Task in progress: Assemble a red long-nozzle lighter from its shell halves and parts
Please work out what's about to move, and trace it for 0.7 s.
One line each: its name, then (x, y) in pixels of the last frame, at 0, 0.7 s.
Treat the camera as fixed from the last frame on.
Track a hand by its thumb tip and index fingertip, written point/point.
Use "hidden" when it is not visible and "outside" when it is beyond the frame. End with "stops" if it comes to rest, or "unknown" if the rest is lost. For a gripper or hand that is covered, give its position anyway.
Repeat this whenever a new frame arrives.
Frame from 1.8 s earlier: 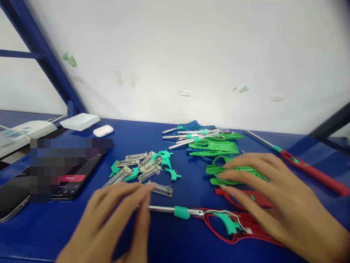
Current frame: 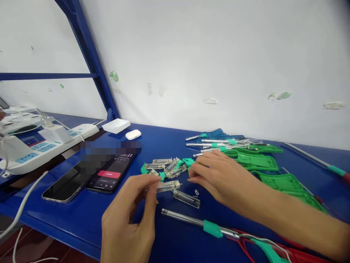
left hand: (154, 185)/(157, 184) (168, 195)/(182, 191)
right hand: (191, 180)/(194, 184) (200, 184)/(202, 193)

